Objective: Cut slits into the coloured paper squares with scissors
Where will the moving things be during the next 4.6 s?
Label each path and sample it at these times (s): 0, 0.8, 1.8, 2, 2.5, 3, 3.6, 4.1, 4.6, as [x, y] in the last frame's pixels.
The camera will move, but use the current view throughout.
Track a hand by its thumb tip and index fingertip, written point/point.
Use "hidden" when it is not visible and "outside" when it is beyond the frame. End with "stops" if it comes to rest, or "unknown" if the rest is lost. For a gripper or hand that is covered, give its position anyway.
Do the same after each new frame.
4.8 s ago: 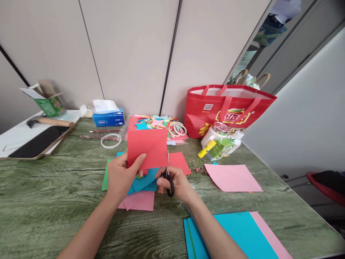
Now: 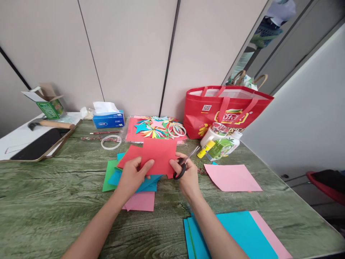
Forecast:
black-handled scissors: [185, 162] [183, 161] [188, 161] [188, 161] [186, 160] [181, 159] [182, 162] [194, 164] [189, 166]
folded red paper sheet: [158, 156] [150, 156] [165, 156] [164, 156] [156, 167] [155, 160] [150, 170] [168, 157] [156, 152]
left hand: [152, 160]/[149, 165] [137, 158]/[139, 158] [157, 166]/[152, 146] [153, 166]/[153, 152] [148, 158]/[148, 151] [136, 151]/[143, 145] [140, 153]/[138, 141] [165, 178]/[166, 161] [147, 156]/[146, 149]
right hand: [174, 159]/[177, 153] [171, 160]/[171, 154] [176, 160]/[179, 153] [176, 160]/[179, 153] [186, 155]/[176, 152] [172, 163]/[173, 154] [179, 159]/[174, 159] [183, 157]/[187, 157] [176, 163]/[181, 160]

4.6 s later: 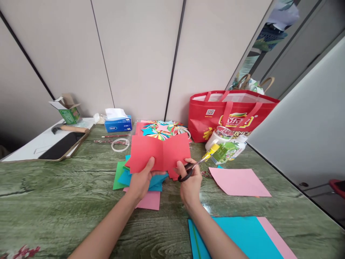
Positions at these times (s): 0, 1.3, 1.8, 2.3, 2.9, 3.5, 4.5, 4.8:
black-handled scissors: [192, 167] [163, 182] [161, 182] [160, 183] [158, 185] stops
folded red paper sheet: [161, 153] hidden [148, 153] [149, 149] [145, 154] [144, 155] stops
right hand: [179, 163]/[184, 161] [155, 187]/[150, 179] [154, 187]/[150, 182] [153, 189]/[149, 182] [150, 192]/[148, 185] [150, 192]/[150, 185] [149, 196]/[150, 187] [149, 195]/[150, 186]

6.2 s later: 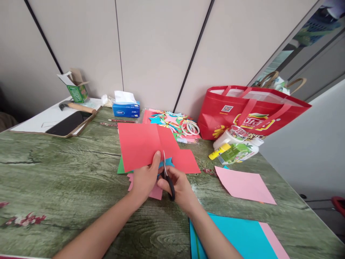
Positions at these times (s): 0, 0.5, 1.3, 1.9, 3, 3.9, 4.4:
folded red paper sheet: [150, 145] [150, 145] [153, 147] [154, 148] [154, 147] [156, 149] [156, 149]
left hand: [159, 153]/[160, 155] [158, 153]/[159, 155] [160, 155]/[161, 156] [161, 156]/[162, 157] [161, 156]/[162, 157] [163, 158]/[163, 158] [163, 158]/[164, 159]

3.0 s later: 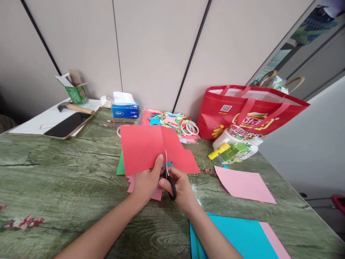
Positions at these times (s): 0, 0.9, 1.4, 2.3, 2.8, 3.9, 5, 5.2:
black-handled scissors: [168, 175] [170, 174] [170, 173] [170, 173] [171, 171] [171, 171] [168, 177] [177, 184]
folded red paper sheet: [153, 148] [155, 150] [155, 150] [156, 150] [159, 151] [159, 150] [142, 141] [150, 150]
left hand: [160, 157]/[161, 158] [162, 159]/[163, 159] [163, 159]/[164, 160] [164, 158]/[166, 170] [167, 161]/[169, 169] [160, 158]/[163, 160] [151, 150]/[152, 153] unknown
right hand: [158, 184]/[159, 178] [159, 183]/[163, 177] [159, 183]/[162, 176] [159, 179]/[164, 176] [161, 179]/[169, 173] [162, 175]/[166, 171] [161, 186]/[159, 176] [176, 195]/[165, 186]

